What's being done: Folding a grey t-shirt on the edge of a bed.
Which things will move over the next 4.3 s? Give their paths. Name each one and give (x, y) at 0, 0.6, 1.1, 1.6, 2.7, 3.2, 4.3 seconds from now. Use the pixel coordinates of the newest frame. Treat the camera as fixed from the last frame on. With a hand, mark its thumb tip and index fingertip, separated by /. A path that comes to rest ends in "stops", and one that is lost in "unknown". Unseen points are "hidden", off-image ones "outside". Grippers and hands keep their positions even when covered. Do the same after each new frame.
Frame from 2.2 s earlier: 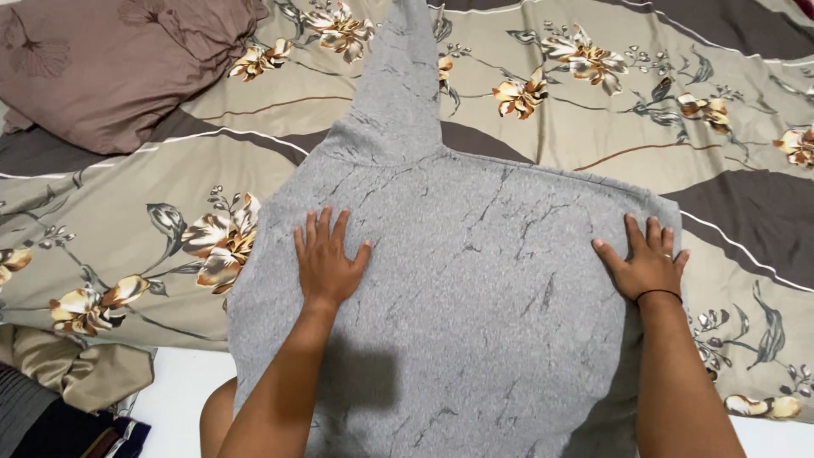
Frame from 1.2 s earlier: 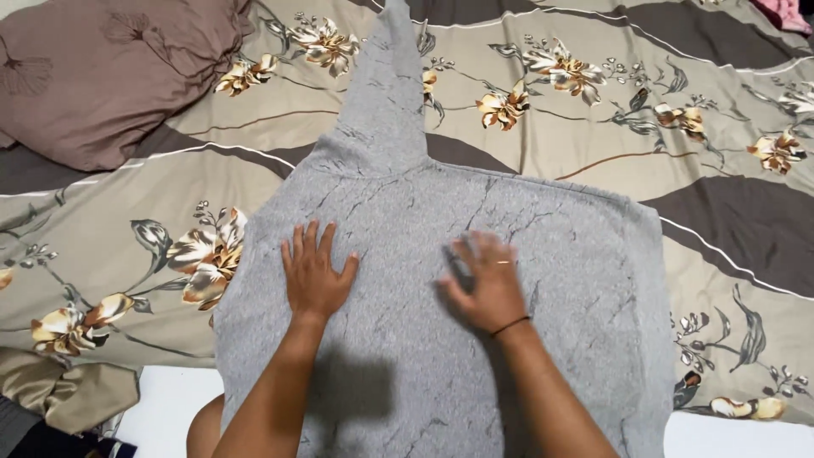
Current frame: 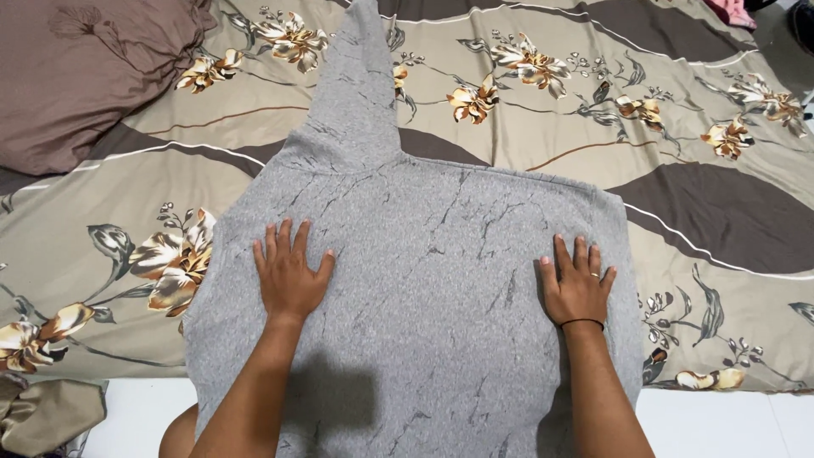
right hand: (542, 262)/(559, 236) (329, 368)/(328, 314) (361, 412)/(355, 367) unknown

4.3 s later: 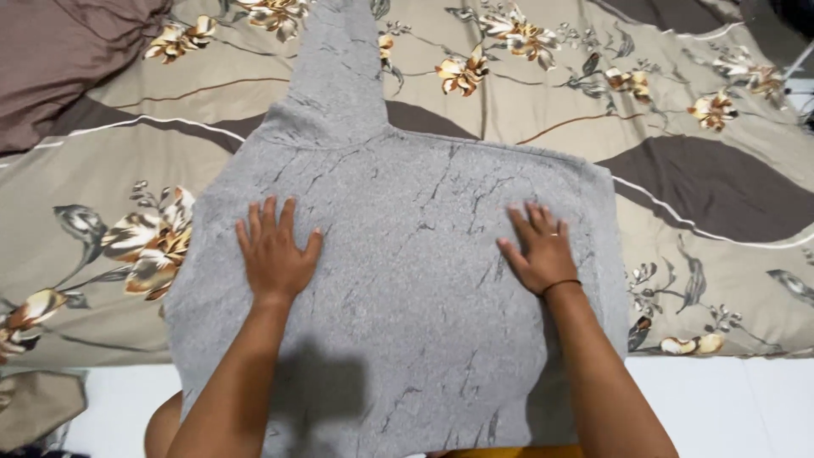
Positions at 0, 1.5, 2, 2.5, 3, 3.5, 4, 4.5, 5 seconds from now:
left hand: (318, 233)/(289, 201) (211, 305)/(142, 302) (409, 259)/(391, 210) (258, 228)/(221, 199) (273, 222)/(257, 191) (342, 238)/(309, 205) stops
right hand: (497, 246)/(509, 210) (573, 237)/(607, 212) (573, 241)/(609, 216) (567, 242)/(602, 216) (565, 242)/(599, 218) (408, 239)/(417, 193) (449, 197)/(470, 158) (567, 190)/(602, 170) (444, 294)/(454, 248)

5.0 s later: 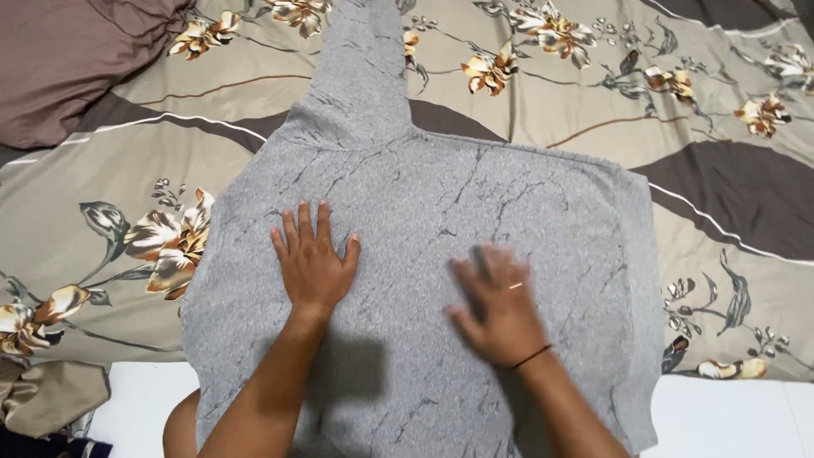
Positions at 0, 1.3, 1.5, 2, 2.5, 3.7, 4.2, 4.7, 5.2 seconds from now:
grey marbled long-sleeve shirt: (417, 277) (417, 277) (417, 277) (417, 277) (417, 277) (417, 277) (417, 277) (410, 260) (407, 249)
left hand: (353, 238)/(320, 204) (352, 239)/(318, 204) (351, 238)/(318, 203) (351, 237)/(316, 204) (353, 236)/(317, 202) (262, 248)/(243, 237) (324, 95)/(281, 82) (327, 81)/(298, 59) (299, 90)/(277, 83)
right hand: (460, 301)/(471, 253) (513, 301)/(545, 257) (431, 354)/(445, 301) (549, 311)/(580, 274) (629, 316)/(654, 291) (640, 258)/(650, 245) (601, 208)/(616, 164) (596, 207)/(626, 171) (593, 184)/(612, 167)

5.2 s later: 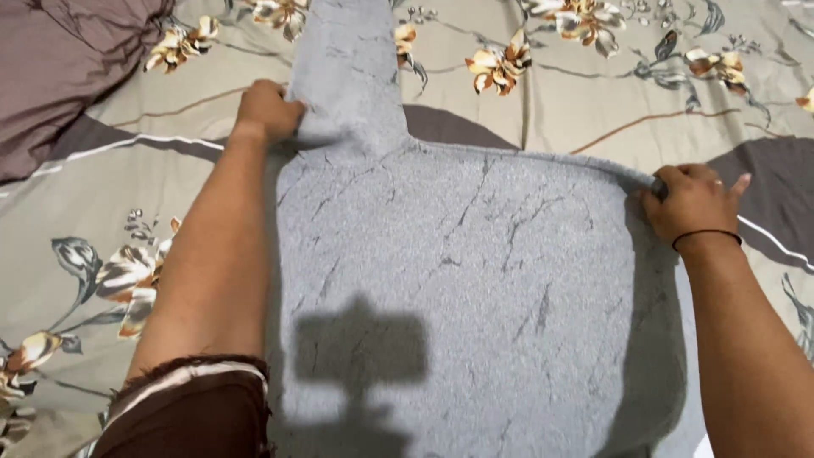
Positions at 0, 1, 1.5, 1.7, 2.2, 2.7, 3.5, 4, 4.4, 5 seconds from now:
grey marbled long-sleeve shirt: (426, 286) (435, 287) (436, 289) (427, 273) (442, 352) (440, 368) (443, 366) (444, 374) stops
left hand: (306, 108)/(284, 100) (345, 57)/(302, 71) unknown
right hand: (635, 202)/(658, 182) (633, 221)/(646, 171) (637, 212)/(650, 168) (643, 202)/(652, 184) (675, 316)/(672, 294) (652, 354)/(692, 293) (658, 318)/(701, 299) (671, 316)/(696, 323) (677, 314)/(708, 318) (658, 270)/(663, 256)

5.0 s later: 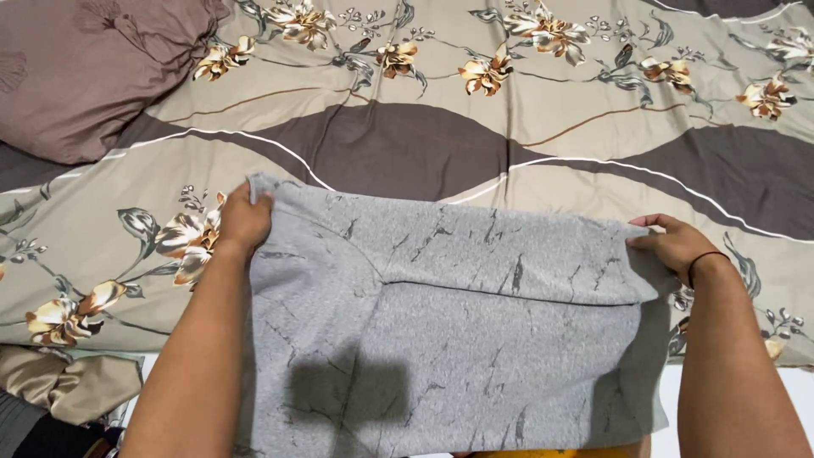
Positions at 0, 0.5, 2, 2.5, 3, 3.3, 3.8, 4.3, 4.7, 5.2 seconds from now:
left hand: (271, 193)/(267, 191) (252, 190)/(247, 201) (237, 440)/(253, 431) unknown
right hand: (633, 235)/(638, 224) (655, 214)/(664, 213) (664, 265)/(678, 252) (660, 268)/(673, 259) (666, 273)/(674, 264) (654, 267)/(680, 255) (610, 217)/(618, 198) (451, 238)/(470, 194) (562, 224)/(593, 195) (607, 235)/(649, 210)

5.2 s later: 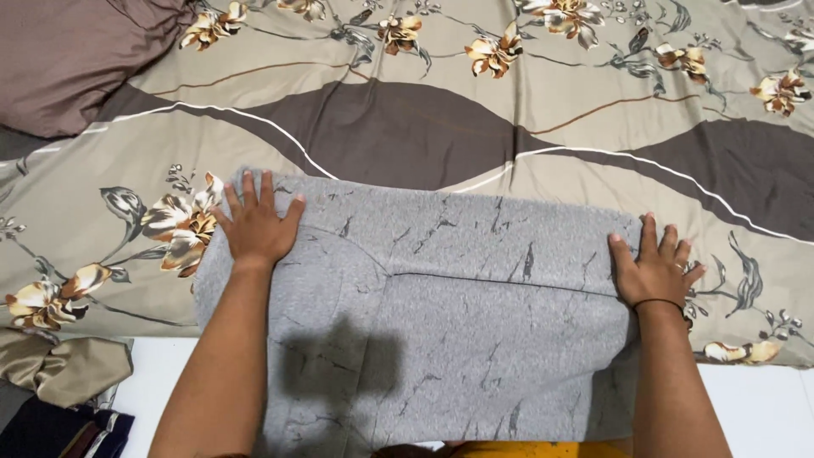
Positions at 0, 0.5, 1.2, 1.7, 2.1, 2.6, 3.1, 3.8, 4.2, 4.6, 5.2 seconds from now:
left hand: (302, 200)/(260, 173) (283, 290)/(250, 310) (299, 389)/(298, 382) (250, 287)/(244, 299) (260, 190)/(245, 195) (359, 272)/(316, 265) (362, 336)/(357, 340) (383, 218)/(352, 176) (378, 217)/(348, 170) (261, 438)/outside outside
right hand: (608, 241)/(650, 217) (627, 298)/(625, 258) (631, 304)/(632, 271) (630, 307)/(628, 284) (628, 306)/(625, 285) (617, 311)/(634, 274) (522, 250)/(555, 203) (487, 242)/(528, 199) (591, 244)/(627, 213) (589, 245)/(628, 215) (341, 401)/(330, 373)

